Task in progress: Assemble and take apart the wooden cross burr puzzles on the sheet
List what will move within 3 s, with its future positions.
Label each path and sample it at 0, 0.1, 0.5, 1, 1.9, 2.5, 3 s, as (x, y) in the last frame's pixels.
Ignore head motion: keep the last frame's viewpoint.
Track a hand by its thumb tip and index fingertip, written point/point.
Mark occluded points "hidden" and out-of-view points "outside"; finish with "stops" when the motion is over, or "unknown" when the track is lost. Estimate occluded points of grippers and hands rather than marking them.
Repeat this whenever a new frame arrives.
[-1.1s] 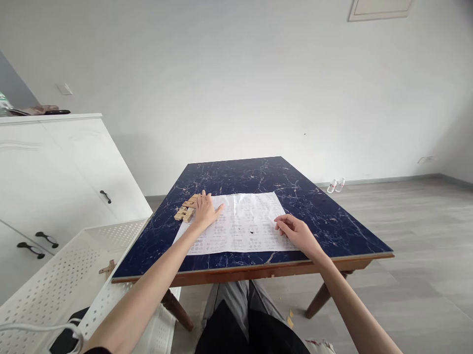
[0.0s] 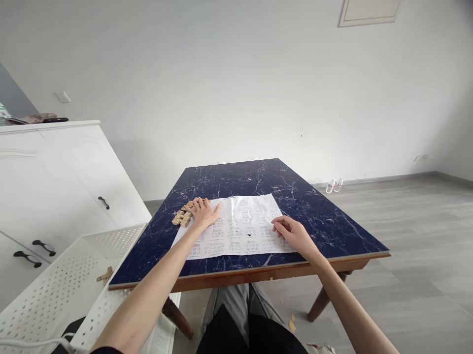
set of three brown slotted wooden puzzle pieces: (194, 206) (195, 205) (206, 206) (222, 213) (230, 217) (245, 230) (239, 230)
left hand: (219, 204)/(207, 198) (220, 205)/(209, 198) (228, 214)/(222, 205) (232, 227)/(226, 207) (241, 223)/(232, 206) (258, 238)/(249, 212) (241, 245)/(234, 215)

